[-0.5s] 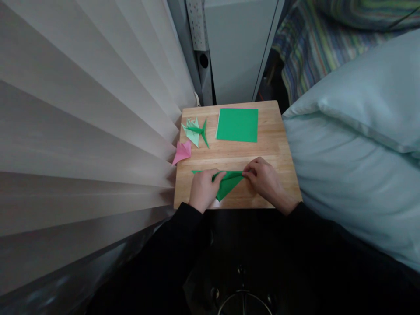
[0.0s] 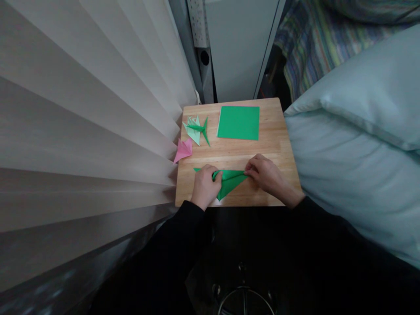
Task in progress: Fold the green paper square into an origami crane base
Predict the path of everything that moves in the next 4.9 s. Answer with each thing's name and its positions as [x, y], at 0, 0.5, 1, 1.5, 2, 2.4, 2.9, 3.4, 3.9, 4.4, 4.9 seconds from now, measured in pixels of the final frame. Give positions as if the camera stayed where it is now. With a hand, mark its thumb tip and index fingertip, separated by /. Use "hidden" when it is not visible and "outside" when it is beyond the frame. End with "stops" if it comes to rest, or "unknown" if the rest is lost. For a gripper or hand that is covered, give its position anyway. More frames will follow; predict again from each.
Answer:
creased green origami paper: [227, 181] [226, 181] [226, 183] [226, 182] [238, 185] [224, 171] [229, 165] [237, 174] [237, 170] [240, 169] [241, 169]
left hand: [220, 173]/[221, 177] [222, 172]/[222, 179] [221, 171]/[219, 177] [221, 171]/[218, 173] [231, 186]/[233, 174] [225, 178]/[230, 167] [237, 184]/[243, 175] [238, 187]/[238, 164] [234, 180]/[232, 162] [241, 186]/[237, 164] [243, 190]/[239, 165]
right hand: [247, 171]/[247, 173] [249, 173]/[248, 175] [244, 171]/[246, 175] [246, 171]/[246, 175] [246, 170]/[247, 173] [244, 174]/[243, 175] [247, 175]/[246, 180] [243, 178]/[243, 182] [238, 179]/[244, 184] [244, 176]/[246, 177] [246, 175]/[248, 178]

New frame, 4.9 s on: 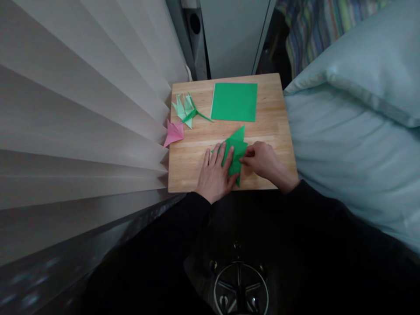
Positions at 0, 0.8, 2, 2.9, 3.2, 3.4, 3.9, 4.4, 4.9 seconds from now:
creased green origami paper: [236, 153] [236, 153] [235, 162] [246, 173] [239, 172] [236, 172] [236, 172] [237, 173] [232, 183]
left hand: [237, 174]/[233, 149] [240, 176]/[238, 151] [230, 167]/[228, 163] [238, 173]/[240, 156] [237, 161]/[239, 153] [234, 160]/[239, 154] [234, 162]/[243, 157] [234, 165]/[243, 159] [236, 157]/[238, 163]
right hand: [241, 160]/[243, 162] [243, 157]/[245, 160] [241, 169]/[239, 163] [243, 157]/[244, 160] [235, 154]/[241, 160] [231, 156]/[239, 160] [232, 155]/[243, 161] [232, 156]/[245, 161] [227, 171]/[235, 175]

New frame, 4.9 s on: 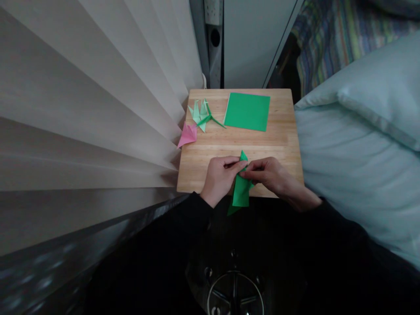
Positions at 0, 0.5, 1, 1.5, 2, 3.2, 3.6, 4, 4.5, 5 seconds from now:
creased green origami paper: [241, 187] [245, 192] [236, 194] [240, 185] [240, 187] [236, 184] [237, 184] [237, 185] stops
left hand: [248, 163]/[249, 168] [260, 171]/[255, 177] [255, 175]/[256, 177] [253, 170]/[251, 175] [253, 172]/[254, 177] [253, 172]/[252, 174] [253, 171]/[251, 175] [251, 172]/[249, 176] [253, 172]/[250, 176] [254, 173]/[249, 178]
right hand: [239, 175]/[245, 180] [248, 165]/[252, 164] [250, 166]/[257, 170] [251, 164]/[258, 166] [248, 168]/[258, 173] [249, 165]/[254, 166] [250, 162]/[255, 167] [258, 151]/[256, 165] [254, 157]/[258, 165] [255, 159]/[260, 163]

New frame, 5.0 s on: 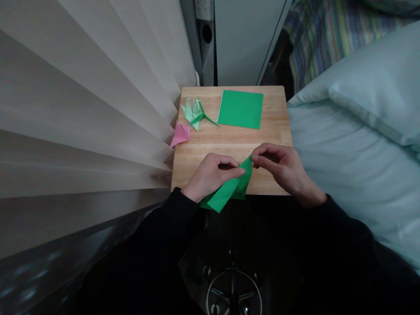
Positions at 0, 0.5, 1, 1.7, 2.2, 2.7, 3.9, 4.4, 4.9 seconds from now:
creased green origami paper: [230, 187] [231, 191] [230, 191] [228, 192] [227, 199] [226, 201] [241, 202] [247, 193] [244, 187]
left hand: [248, 172]/[243, 176] [249, 178]/[243, 180] [252, 177]/[243, 179] [248, 170]/[248, 173] [247, 170]/[247, 172] [247, 171]/[246, 175] [244, 160]/[238, 166] [245, 163]/[239, 168] [243, 157]/[237, 164]
right hand: [248, 158]/[253, 161] [250, 155]/[254, 162] [246, 163]/[251, 164] [247, 160]/[252, 168] [243, 170]/[249, 168] [242, 168]/[250, 169] [236, 178]/[240, 172] [237, 172]/[249, 160] [234, 167]/[238, 177]

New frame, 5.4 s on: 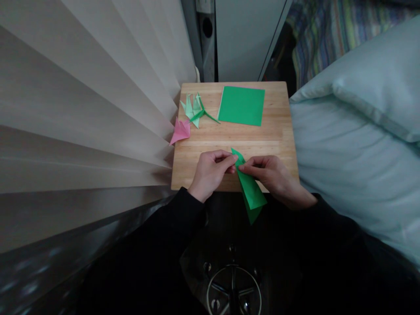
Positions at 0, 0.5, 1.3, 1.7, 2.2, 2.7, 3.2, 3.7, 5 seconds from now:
left hand: [242, 156]/[239, 162] [236, 153]/[233, 158] [240, 153]/[235, 161] [245, 160]/[240, 164] [244, 160]/[239, 163] [243, 159]/[237, 164] [237, 152]/[230, 160] [248, 161]/[239, 168] [240, 157]/[229, 167]

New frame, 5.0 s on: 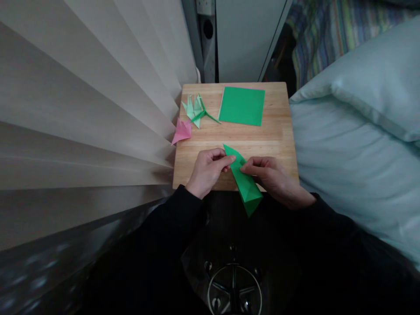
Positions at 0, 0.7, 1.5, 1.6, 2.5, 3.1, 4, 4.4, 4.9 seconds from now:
creased green origami paper: [243, 181] [242, 177] [250, 180] [248, 180] [243, 177] [253, 168] [249, 181] [249, 177] [253, 194]
left hand: [241, 156]/[230, 166] [240, 159]/[236, 164] [246, 169]/[235, 135] [247, 171]/[238, 148] [245, 160]/[241, 159] [245, 165]/[246, 153] [247, 165]/[240, 161] [245, 156]/[245, 165] [248, 173]/[246, 175]
right hand: [238, 168]/[247, 175] [239, 168]/[244, 173] [242, 164]/[247, 171] [245, 161]/[249, 168] [247, 158]/[248, 158] [260, 142]/[261, 149] [259, 139]/[259, 155] [257, 144]/[261, 158] [254, 151]/[263, 164]

